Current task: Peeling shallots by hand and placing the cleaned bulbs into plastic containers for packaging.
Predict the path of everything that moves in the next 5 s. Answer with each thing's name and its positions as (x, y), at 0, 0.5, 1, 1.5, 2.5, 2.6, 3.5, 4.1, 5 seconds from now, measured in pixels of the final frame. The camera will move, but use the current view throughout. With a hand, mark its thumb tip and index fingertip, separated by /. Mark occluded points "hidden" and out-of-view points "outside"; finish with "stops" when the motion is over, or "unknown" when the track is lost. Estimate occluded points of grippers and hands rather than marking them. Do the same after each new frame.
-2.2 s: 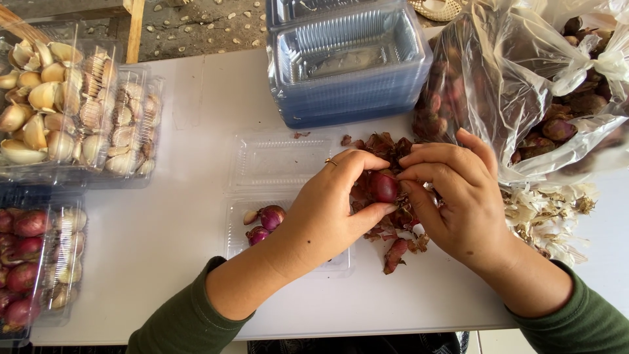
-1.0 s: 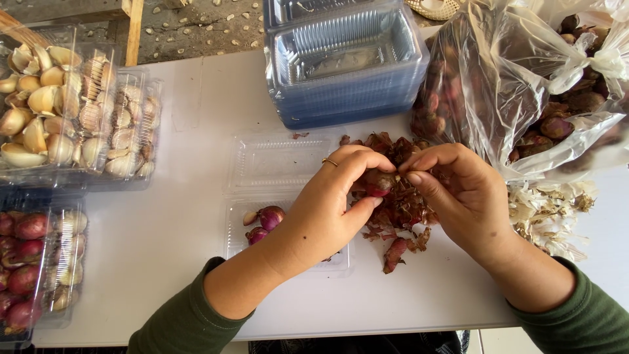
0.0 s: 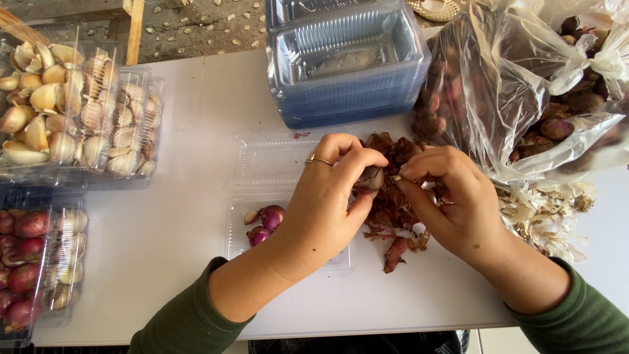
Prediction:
large round red shallot: (370, 179) (380, 186) (380, 190) (379, 185) (367, 151) (374, 158) (380, 170) (386, 189) (376, 159)
left hand: (360, 193)/(381, 162) (359, 198)/(390, 165) (387, 206)/(381, 173) (391, 205)/(377, 170) (368, 169)/(374, 130) (373, 176)/(381, 138) (381, 190)/(389, 149) (388, 209)/(401, 158) (376, 182)/(381, 140)
right hand: (406, 181)/(411, 178) (388, 208)/(404, 177) (398, 196)/(406, 190) (408, 194)/(406, 192) (418, 188)/(421, 175) (407, 192)/(413, 163) (414, 183)/(409, 173) (408, 181)/(410, 179) (418, 188)/(409, 191)

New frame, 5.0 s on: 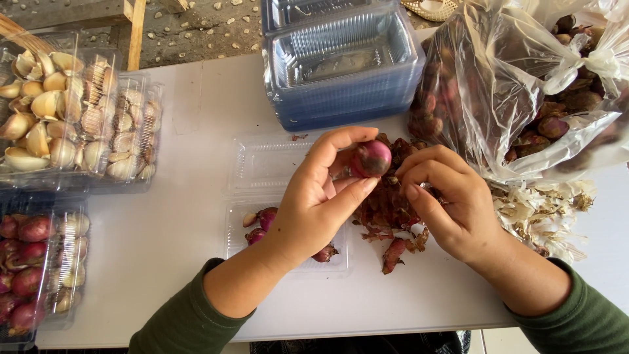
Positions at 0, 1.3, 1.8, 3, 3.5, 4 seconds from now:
large round red shallot: (371, 159) (376, 179) (364, 173) (217, 260) (271, 209) (254, 222)
left hand: (371, 182)/(375, 140) (379, 200)/(389, 152) (352, 187)/(382, 157) (225, 272)/(212, 249) (246, 249)/(253, 240) (242, 261)/(242, 251)
right hand: (413, 187)/(405, 191) (411, 181)/(409, 179) (408, 188)/(409, 170) (293, 248)/(267, 240) (277, 232)/(264, 195) (266, 241)/(252, 205)

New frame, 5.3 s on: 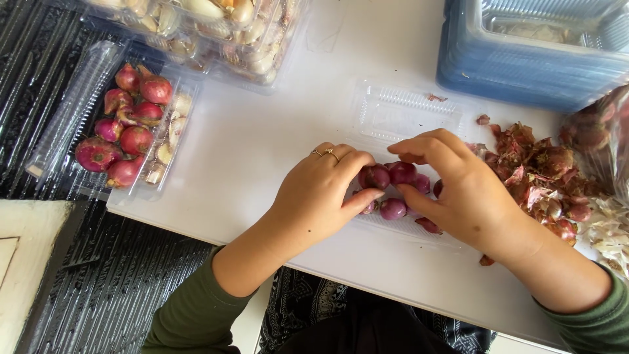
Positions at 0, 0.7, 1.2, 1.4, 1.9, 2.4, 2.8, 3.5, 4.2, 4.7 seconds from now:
large round red shallot: (374, 177) (373, 177) (378, 172) (382, 174) (394, 179) hidden hidden (381, 174) stops
small oval purple shallot: hidden hidden hidden hidden hidden hidden (569, 159) (560, 175) (532, 166) (530, 176)
left hand: (377, 191)/(368, 170) (376, 185)/(371, 178) (389, 189)/(392, 180) (387, 188)/(388, 186) (393, 193)/(397, 185) (388, 182)/(408, 180) (429, 199)/(443, 194) (518, 200)/(554, 159) (528, 180)/(549, 156) (525, 188)/(544, 163)
right hand: (403, 189)/(394, 149) (405, 191)/(398, 173) (452, 181)/(424, 175) (450, 187)/(418, 178) (449, 203)/(435, 193) (482, 202)/(447, 188) (612, 172)/(585, 161) (564, 194)/(571, 162) (547, 179)/(555, 161) (548, 176)/(551, 174)

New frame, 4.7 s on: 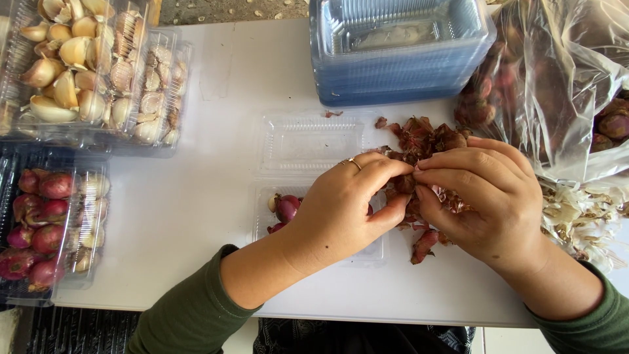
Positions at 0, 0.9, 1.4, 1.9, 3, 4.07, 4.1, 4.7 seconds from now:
left hand: (402, 195)/(409, 169) (405, 200)/(411, 175) (398, 200)/(417, 176) (412, 206)/(423, 182) (404, 204)/(415, 180) (406, 201)/(423, 178) stops
right hand: (421, 177)/(421, 177) (425, 172)/(424, 178) (435, 169)/(435, 176) (449, 152)/(458, 155) (427, 182)/(426, 186) (430, 173)/(432, 177) (432, 172)/(434, 175) (462, 143)/(469, 153)

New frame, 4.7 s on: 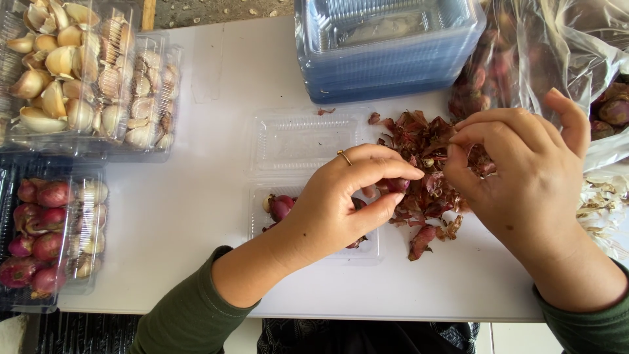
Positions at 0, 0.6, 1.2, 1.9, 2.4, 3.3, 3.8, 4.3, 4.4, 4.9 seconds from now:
left hand: (395, 195)/(416, 175) (393, 195)/(399, 158) (397, 195)/(401, 164) (405, 200)/(401, 168) (402, 201)/(406, 174) (403, 202)/(406, 170) (407, 205)/(407, 174) (407, 208)/(408, 176) (406, 208)/(410, 174) (404, 205)/(407, 180)
right hand: (454, 137)/(462, 146) (415, 179)/(416, 182) (413, 179)/(415, 174) (418, 174)/(421, 178) (420, 172)/(423, 178) (412, 175)/(418, 178) (411, 177)/(420, 185) (413, 176)/(424, 187) (418, 172)/(426, 184) (412, 182)/(415, 183)

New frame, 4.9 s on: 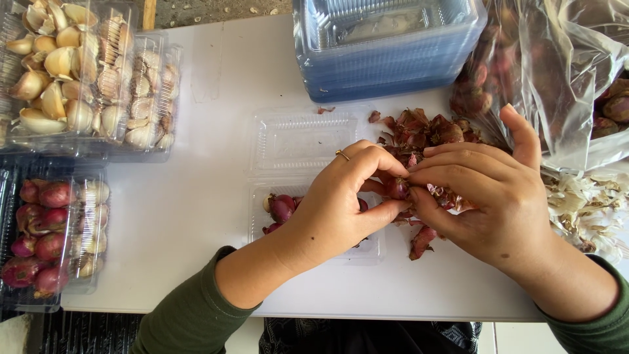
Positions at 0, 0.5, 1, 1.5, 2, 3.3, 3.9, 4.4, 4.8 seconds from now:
left hand: (404, 204)/(406, 179) (396, 205)/(416, 167) (399, 197)/(409, 158) (396, 199)/(404, 162) (399, 200)/(403, 164) (395, 192)/(399, 165) (401, 201)/(404, 170) (394, 204)/(419, 186) (404, 202)/(408, 169)
right hand: (411, 181)/(414, 182) (429, 162)/(432, 168) (427, 171)/(429, 166) (411, 177)/(422, 187) (411, 178)/(423, 186) (418, 174)/(423, 174) (418, 170)/(425, 185) (442, 150)/(446, 164) (420, 174)/(421, 172)

